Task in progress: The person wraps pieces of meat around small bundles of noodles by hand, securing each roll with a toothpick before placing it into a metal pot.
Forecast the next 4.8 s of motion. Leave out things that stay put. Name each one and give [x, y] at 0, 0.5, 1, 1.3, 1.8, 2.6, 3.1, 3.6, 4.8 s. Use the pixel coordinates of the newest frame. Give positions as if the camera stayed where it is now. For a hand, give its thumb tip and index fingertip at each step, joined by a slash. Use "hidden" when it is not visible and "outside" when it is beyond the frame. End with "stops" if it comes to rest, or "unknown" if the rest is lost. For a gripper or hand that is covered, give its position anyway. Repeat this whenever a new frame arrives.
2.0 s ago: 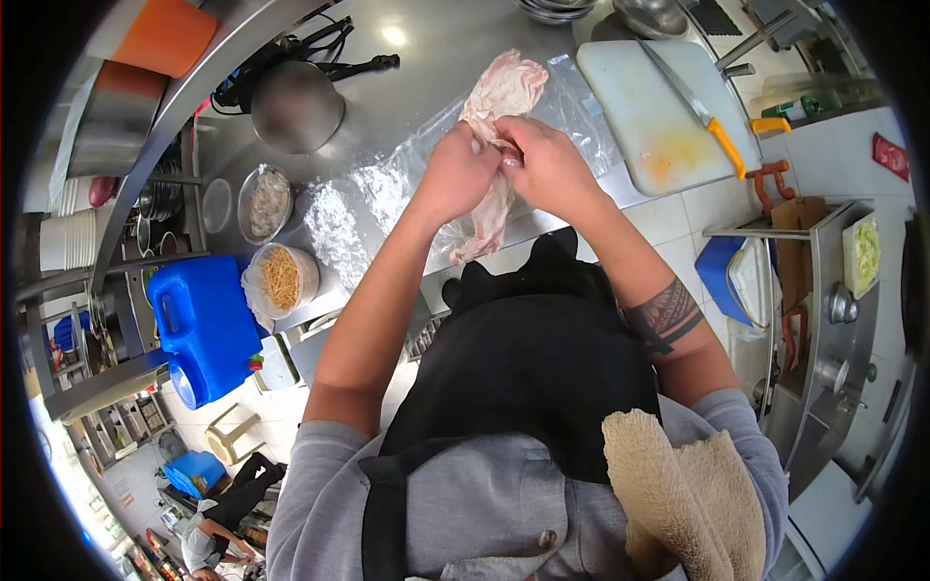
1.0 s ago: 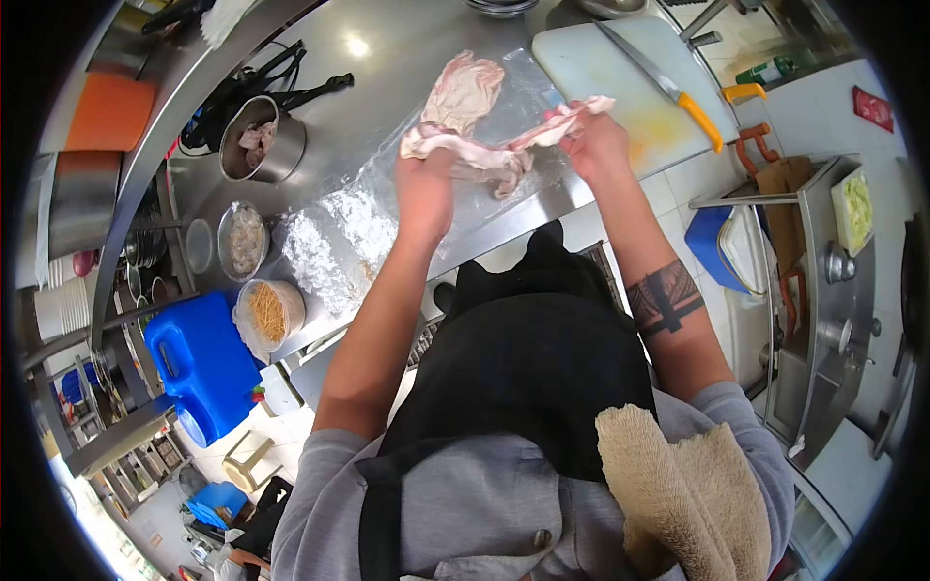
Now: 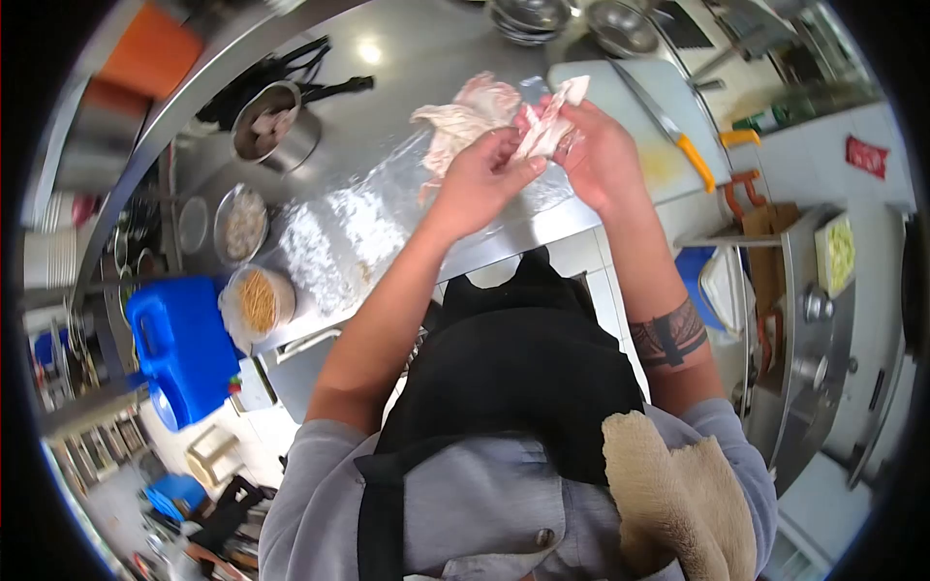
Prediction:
raw bacon strip: [548, 121] [347, 205] [293, 250] [293, 238] [299, 226] [303, 167] [311, 218] [329, 235] [299, 250]
left hand: [532, 155]/[523, 136] [355, 230]/[367, 235] [301, 265]/[309, 250] [304, 268]/[309, 250] [316, 267]/[321, 269] [340, 298]/[332, 281] [324, 264]/[332, 255] [344, 268]/[350, 280] [343, 305]/[340, 291]
right hand: [566, 100]/[547, 93] [331, 210]/[335, 208] [271, 235]/[279, 243] [266, 203]/[272, 211] [273, 189]/[280, 196] [284, 140]/[290, 143] [280, 174]/[286, 174] [301, 196]/[301, 188] [247, 209]/[243, 196]

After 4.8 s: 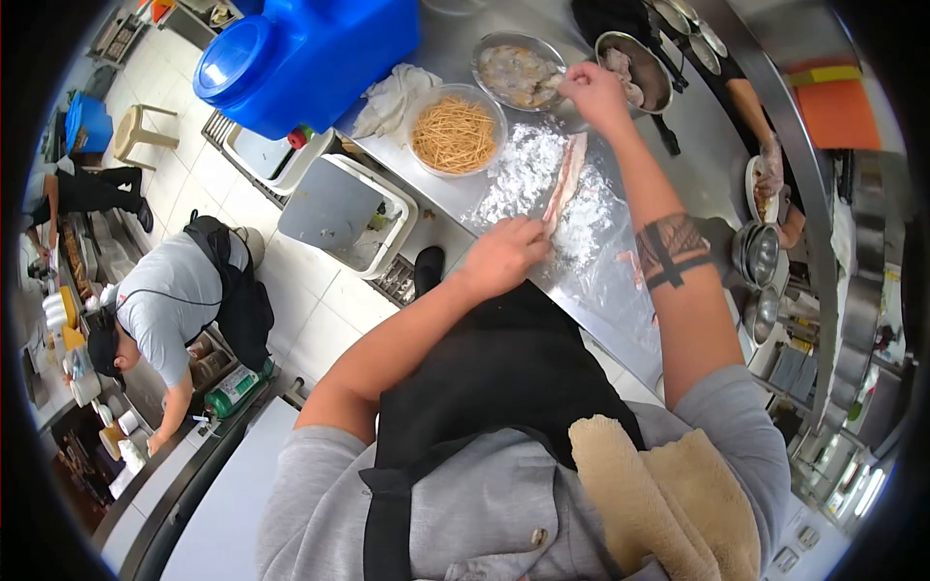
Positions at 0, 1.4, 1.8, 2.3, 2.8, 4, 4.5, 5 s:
raw shrimp: [551, 87] [558, 241] [558, 247] [559, 241] [559, 230] [581, 221] [583, 211] [585, 188]
left hand: [529, 252]/[545, 244] [563, 229]/[568, 225] [561, 223]/[565, 220] [550, 246]/[558, 227] [552, 221]/[538, 217] [568, 208]/[570, 199] [574, 211]/[579, 199] [572, 184]/[575, 163]
right hand: [560, 85]/[568, 74] [563, 243]/[567, 236] [565, 255]/[568, 238] [558, 247]/[554, 229] [563, 216]/[571, 225] [576, 223]/[580, 202] [577, 211]/[579, 200] [582, 185]/[583, 177]

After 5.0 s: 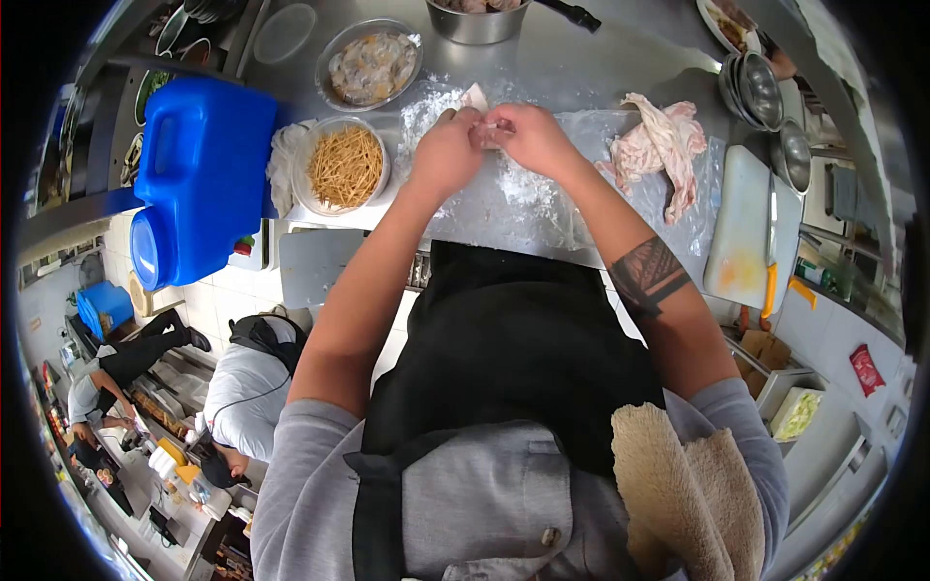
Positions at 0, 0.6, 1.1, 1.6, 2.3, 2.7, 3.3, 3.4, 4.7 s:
raw bacon strip: [482, 126] [476, 108] [466, 102] [432, 169] [430, 226] [451, 218] [422, 210] [420, 203] [476, 165]
wooden toothpick: hidden hidden hidden hidden hidden hidden [421, 173] [436, 190] [502, 194]
left hand: [482, 136]/[473, 112] [469, 108]/[461, 94] [469, 111]/[452, 88] [447, 156]/[450, 148] [446, 229]/[446, 228] [470, 224]/[463, 218] [447, 223]/[431, 190] [445, 222]/[430, 182] [444, 142]/[484, 137]
right hand: [490, 131]/[489, 122] [479, 111]/[478, 96] [470, 89]/[470, 92] [453, 162]/[444, 155] [335, 153]/[347, 137] [333, 146]/[346, 128] [422, 165]/[437, 158] [453, 185]/[466, 177] [517, 199]/[516, 197]

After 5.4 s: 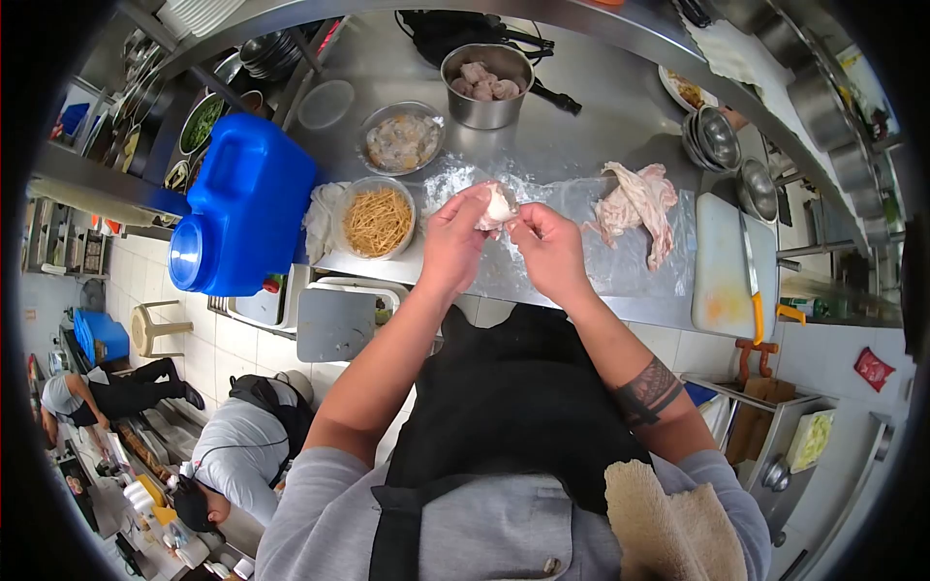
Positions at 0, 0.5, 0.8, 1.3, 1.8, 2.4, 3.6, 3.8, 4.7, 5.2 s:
pile of raw bacon strips: [636, 203] [636, 203] [636, 203] [636, 203] [636, 203] [636, 203] [650, 203] [653, 205] [660, 199] [666, 194]
raw bacon strip: [496, 208] [491, 203] [493, 206] [486, 198] [508, 138] hidden hidden hidden hidden hidden
left hand: [481, 190]/[495, 181] [474, 188]/[487, 175] [480, 193]/[490, 179] [472, 186]/[481, 167] [457, 165]/[448, 146] [503, 229]/[505, 217] [646, 243]/[642, 235] [642, 244]/[640, 237] [640, 240]/[640, 226] [637, 234]/[634, 203]
right hand: [508, 222]/[507, 221] [505, 217]/[501, 220] [504, 219]/[498, 221] [505, 211]/[498, 205] [524, 150]/[519, 150] [576, 233]/[575, 226] [642, 248]/[646, 229] [648, 248]/[649, 232] [663, 245]/[656, 232] [646, 234]/[651, 222]

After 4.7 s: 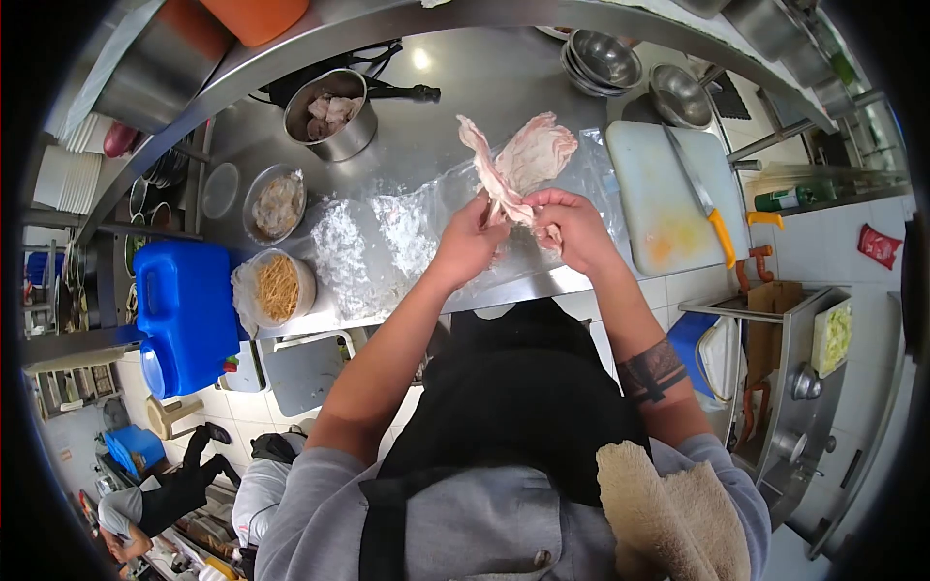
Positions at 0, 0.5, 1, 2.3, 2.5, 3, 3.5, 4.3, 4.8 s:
raw bacon strip: hidden hidden hidden hidden hidden hidden [504, 219] [457, 202] [444, 216]
raw bacon strip: hidden hidden hidden hidden hidden hidden [557, 225] [600, 205] [565, 202]
left hand: [508, 219]/[510, 202] [505, 213]/[491, 180] [490, 200]/[492, 200] [529, 213]/[517, 215] [518, 212]/[516, 209] [520, 221]/[526, 215] [519, 199]/[530, 195] [445, 187]/[447, 173] [432, 189]/[432, 185]
right hand: [538, 214]/[527, 202] [512, 211]/[518, 193] [561, 194]/[555, 197] [545, 220]/[537, 210] [536, 223]/[528, 209] [541, 197]/[539, 193] [572, 196]/[557, 199] [632, 174]/[617, 173] [463, 238]/[468, 239]

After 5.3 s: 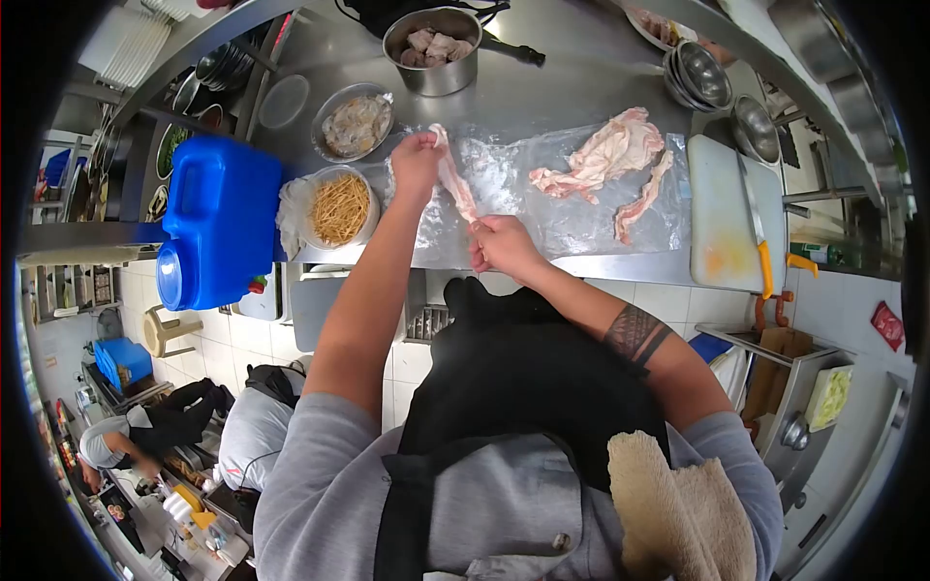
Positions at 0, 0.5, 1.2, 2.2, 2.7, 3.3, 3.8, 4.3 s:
raw bacon strip: [645, 198] [645, 198] [619, 205] [606, 211] [606, 186] [619, 190] [610, 203] [612, 211]
left hand: [444, 139]/[439, 134] [449, 139]/[448, 135] [635, 186]/[629, 184] [628, 193]/[637, 212] [622, 164]/[623, 171] [626, 192]/[625, 184] [617, 210]/[610, 201] [621, 211]/[619, 208]
right hand: [472, 221]/[470, 238] [543, 223]/[544, 225] [626, 218]/[628, 208] [653, 173]/[640, 174] [638, 190]/[627, 185] [642, 192]/[631, 190] [632, 205]/[623, 206] [635, 210]/[628, 212]

